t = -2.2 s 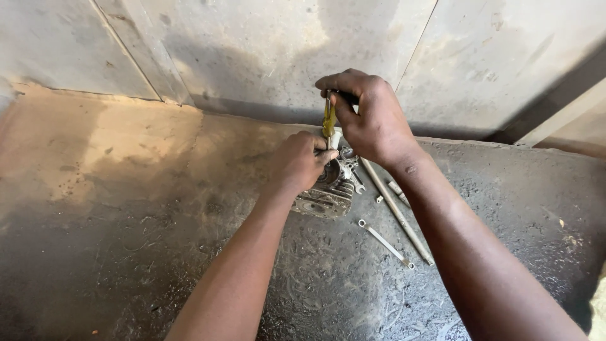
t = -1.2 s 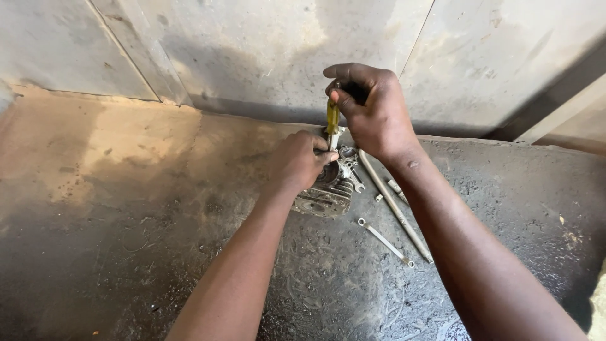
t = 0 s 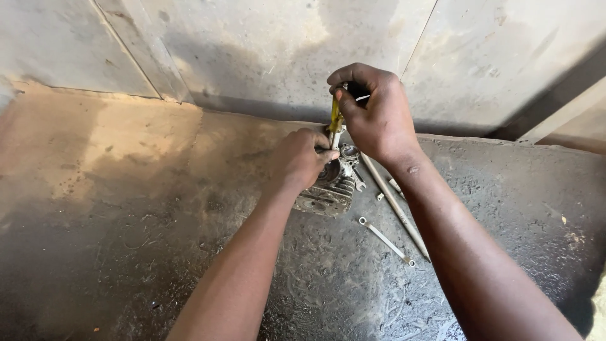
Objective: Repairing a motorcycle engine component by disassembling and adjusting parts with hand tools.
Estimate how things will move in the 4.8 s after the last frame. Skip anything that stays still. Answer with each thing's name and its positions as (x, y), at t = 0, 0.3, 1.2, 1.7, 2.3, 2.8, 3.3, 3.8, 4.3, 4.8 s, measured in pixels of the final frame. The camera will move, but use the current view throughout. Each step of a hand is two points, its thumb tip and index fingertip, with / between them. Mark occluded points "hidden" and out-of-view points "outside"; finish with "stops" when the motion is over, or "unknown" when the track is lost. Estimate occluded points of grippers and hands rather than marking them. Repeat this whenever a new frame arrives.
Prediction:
right hand: (337, 92)/(328, 86) (330, 91)/(337, 88) (335, 90)/(327, 83) (341, 95)/(321, 71) (337, 90)/(331, 79) (333, 94)/(330, 70) (350, 93)/(329, 87) (344, 93)/(335, 73) (340, 97)/(320, 88) (335, 108)/(313, 77)

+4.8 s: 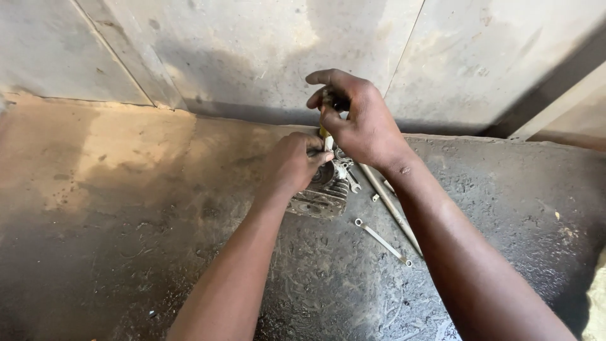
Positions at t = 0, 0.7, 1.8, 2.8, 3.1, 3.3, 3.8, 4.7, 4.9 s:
right hand: (326, 111)/(303, 82) (330, 100)/(321, 86) (308, 93)/(326, 72) (325, 104)/(330, 87) (314, 106)/(326, 85) (324, 105)/(328, 94) (329, 109)/(309, 88) (321, 115)/(305, 89) (321, 109)/(330, 92)

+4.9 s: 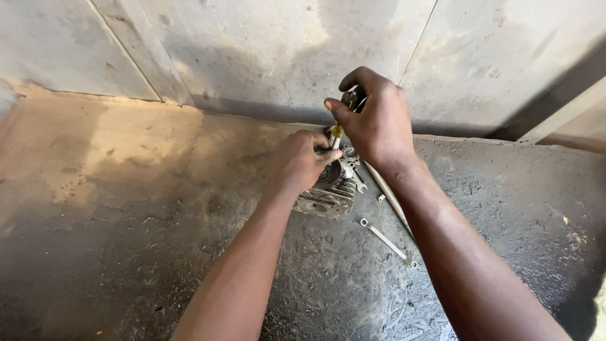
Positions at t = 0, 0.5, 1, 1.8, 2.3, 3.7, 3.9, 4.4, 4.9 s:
left hand: (337, 151)/(332, 150) (342, 156)/(335, 155) (341, 149)/(337, 149) (339, 152)/(331, 148) (338, 157)/(336, 152) (340, 164)/(333, 157) (344, 163)/(336, 159) (344, 162)/(338, 159) (335, 163)/(331, 160)
right hand: (331, 107)/(340, 91) (335, 104)/(336, 81) (331, 105)/(320, 77) (333, 112)/(319, 94) (340, 114)/(328, 95) (333, 118)/(328, 104) (341, 124)/(321, 91) (332, 124)/(318, 99) (332, 123)/(331, 105)

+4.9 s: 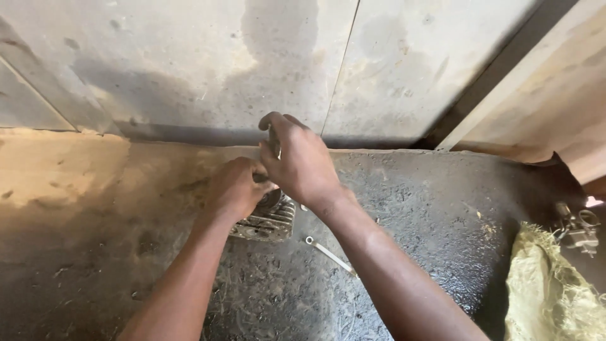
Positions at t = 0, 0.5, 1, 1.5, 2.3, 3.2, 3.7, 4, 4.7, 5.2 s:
right hand: (262, 148)/(261, 129) (264, 141)/(261, 121) (244, 147)/(246, 132) (264, 148)/(252, 115) (254, 148)/(252, 129) (273, 143)/(257, 131) (263, 146)/(263, 139) (247, 150)/(253, 131) (254, 148)/(258, 123) (268, 146)/(256, 130)

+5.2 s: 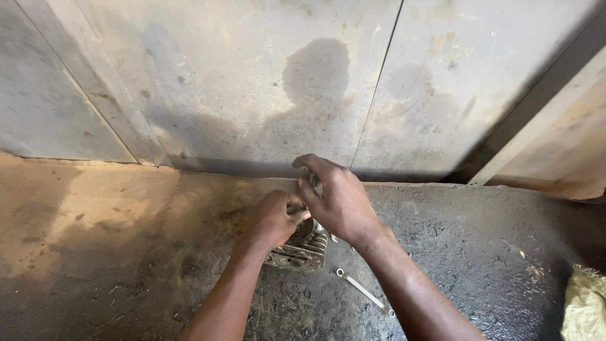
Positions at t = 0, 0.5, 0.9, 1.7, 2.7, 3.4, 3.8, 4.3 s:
right hand: (305, 183)/(295, 168) (301, 186)/(294, 167) (302, 185)/(293, 168) (304, 187)/(302, 159) (305, 193)/(284, 162) (303, 179)/(292, 160) (304, 178)/(300, 150) (306, 174)/(300, 157)

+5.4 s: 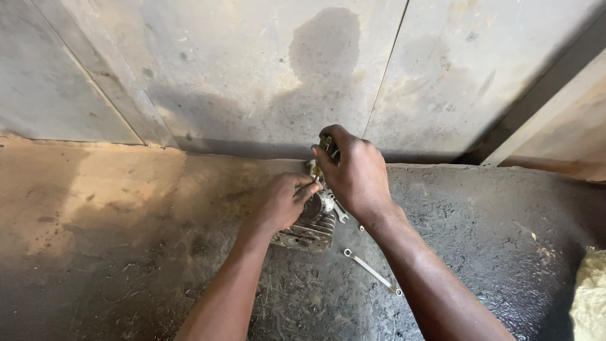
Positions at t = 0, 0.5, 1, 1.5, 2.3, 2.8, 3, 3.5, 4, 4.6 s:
right hand: (315, 152)/(322, 140) (307, 153)/(318, 148) (309, 142)/(317, 135) (302, 150)/(298, 131) (309, 153)/(297, 114) (306, 148)/(308, 106) (307, 152)/(299, 121) (308, 148)/(295, 126) (311, 148)/(301, 130) (317, 147)/(306, 134)

